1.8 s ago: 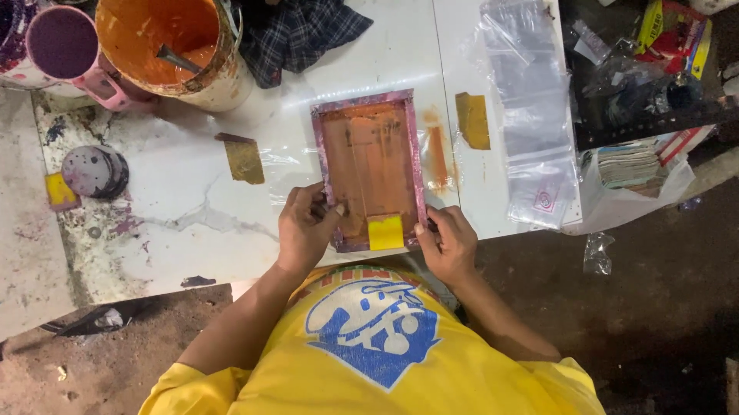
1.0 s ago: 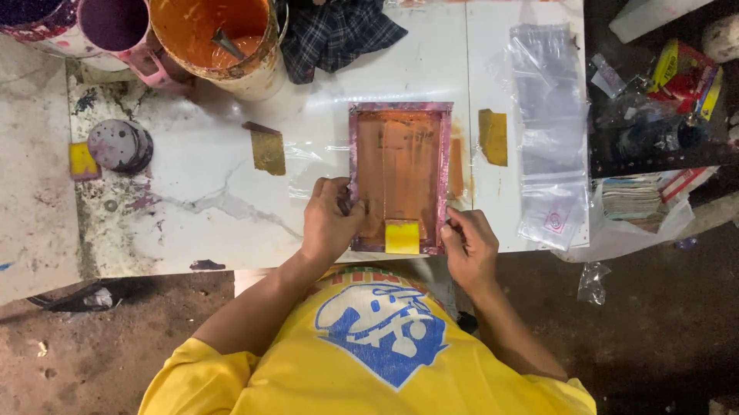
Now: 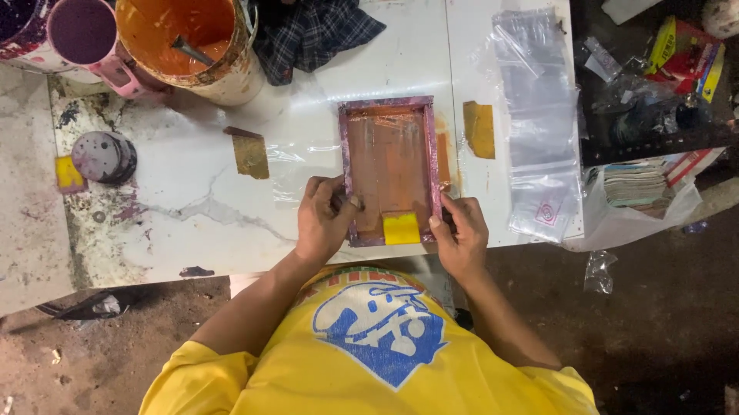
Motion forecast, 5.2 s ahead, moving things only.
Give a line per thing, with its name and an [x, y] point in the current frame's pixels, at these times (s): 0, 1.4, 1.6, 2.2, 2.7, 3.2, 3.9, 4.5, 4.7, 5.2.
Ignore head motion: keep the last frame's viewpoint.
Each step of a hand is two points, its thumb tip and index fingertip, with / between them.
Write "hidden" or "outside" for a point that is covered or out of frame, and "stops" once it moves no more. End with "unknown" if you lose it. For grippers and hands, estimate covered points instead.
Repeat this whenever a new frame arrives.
small pink-edged screen printing frame: [390, 172] [386, 159] [383, 154] [385, 159] [388, 165] [392, 162] stops
right hand: [433, 217]/[441, 196] [471, 171]/[464, 158] [472, 199]/[466, 187] [476, 200]/[469, 187] [440, 220]/[440, 207] [439, 217]/[439, 205] [442, 217]/[442, 205] stops

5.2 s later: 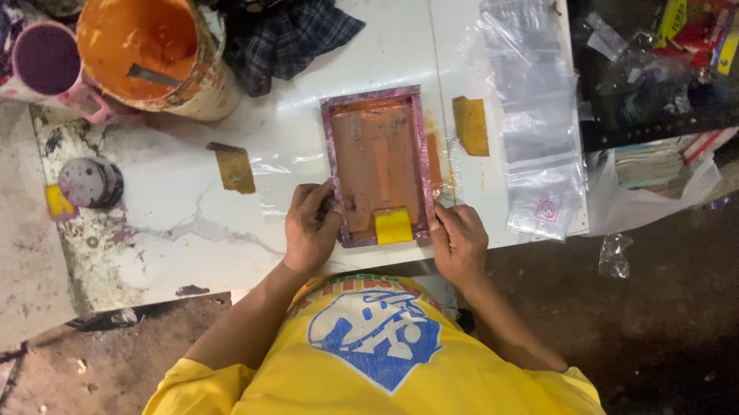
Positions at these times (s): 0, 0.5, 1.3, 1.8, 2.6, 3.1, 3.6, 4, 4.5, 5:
yellow squeegee with orange ink: [393, 226] [393, 226] [393, 226] [393, 226] [393, 226] [393, 226] [393, 226] [393, 226] [388, 225] [387, 204]
left hand: [333, 209]/[331, 184] [335, 208]/[330, 182] [337, 209]/[332, 181] [337, 210]/[331, 182] [343, 209]/[334, 180] [343, 211]/[335, 183] [316, 215]/[307, 193] [310, 229]/[298, 207] [358, 207]/[345, 173] [357, 227]/[347, 166]
right hand: [433, 219]/[432, 208] [435, 219]/[432, 207] [434, 218]/[432, 207] [432, 217]/[432, 208] [432, 220]/[431, 211] [434, 219]/[433, 209] [445, 220]/[442, 204] [442, 227]/[446, 209] [393, 236]/[396, 223] [393, 200]/[394, 197]

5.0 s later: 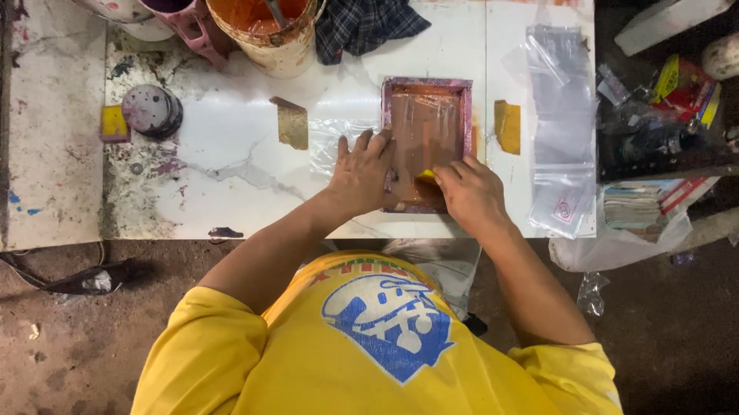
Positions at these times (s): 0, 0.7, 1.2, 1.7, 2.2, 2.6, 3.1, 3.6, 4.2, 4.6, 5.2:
yellow squeegee with orange ink: [428, 179] [439, 134] [424, 92] [405, 158] [430, 180] [450, 109] [445, 104] [427, 94] [424, 183] [449, 120] [442, 103]
left hand: [394, 199]/[394, 141] [407, 211]/[391, 138] [408, 207]/[392, 136] [404, 210]/[393, 131] stops
right hand: [436, 175]/[436, 174] [443, 141]/[448, 130] [429, 97]/[434, 99] [407, 163]/[413, 162] [438, 181]/[437, 179] [451, 110]/[459, 108] [449, 107]/[456, 105] [434, 99]/[438, 97] [435, 189]/[440, 186] [454, 122]/[460, 117] [446, 107]/[452, 104]

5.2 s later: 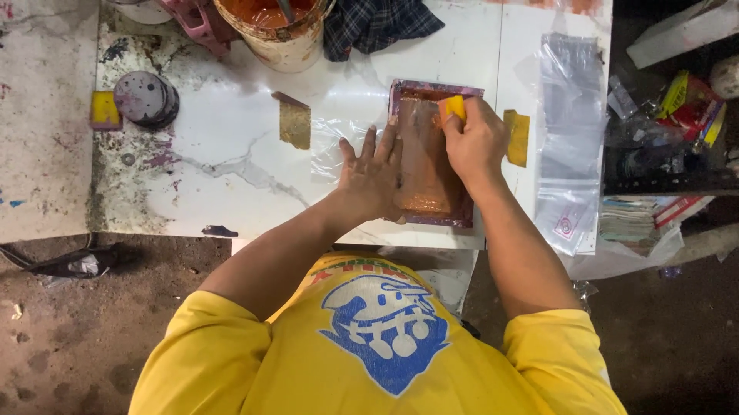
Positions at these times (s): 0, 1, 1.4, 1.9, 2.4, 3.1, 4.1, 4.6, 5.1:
yellow squeegee with orange ink: [451, 111] [410, 148] [410, 208] [426, 207] [452, 145] [445, 123] [431, 148] [434, 181] [451, 115]
right hand: [455, 115]/[462, 112] [411, 148]/[418, 151] [419, 211]/[429, 209] [432, 207]/[444, 205] [457, 155]/[464, 154] [442, 132]/[452, 126] [440, 153]/[446, 160] [439, 190]/[440, 183] [451, 122]/[458, 101]

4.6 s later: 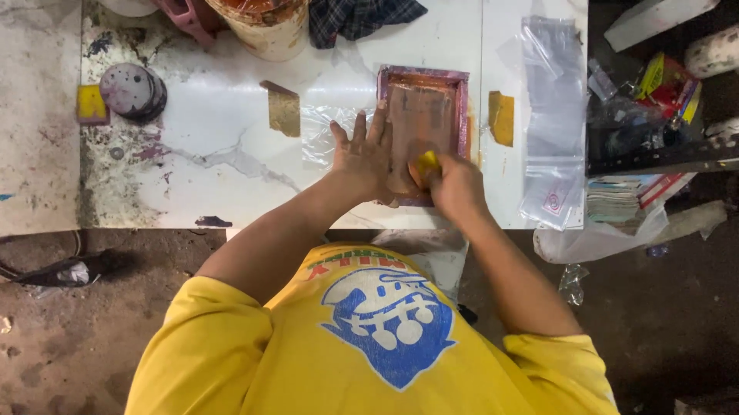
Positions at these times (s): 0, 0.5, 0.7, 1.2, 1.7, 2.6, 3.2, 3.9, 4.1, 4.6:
yellow squeegee with orange ink: [424, 166] [437, 99] [430, 105] [421, 87] [416, 166] [432, 99] [424, 85] [417, 177] [420, 177] [437, 110]
right hand: [429, 175]/[430, 168] [438, 106]/[443, 85] [430, 110]/[431, 92] [442, 91]/[438, 96] [422, 168]/[430, 172] [435, 103]/[442, 101] [438, 86]/[435, 89] [424, 181]/[428, 183] [427, 184]/[429, 179] [439, 109]/[446, 108]

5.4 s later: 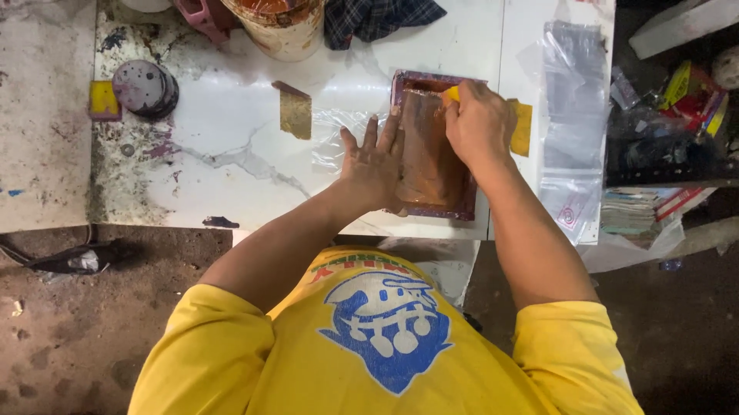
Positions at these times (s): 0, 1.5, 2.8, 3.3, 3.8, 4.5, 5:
yellow squeegee with orange ink: [450, 96] [460, 116] [424, 88] [422, 161] [443, 167] [448, 102] [450, 93]
right hand: [453, 103]/[463, 102] [466, 116]/[472, 111] [444, 92]/[439, 96] [428, 165]/[437, 168] [451, 175]/[453, 179] [449, 107]/[454, 86] [465, 93]/[466, 98]

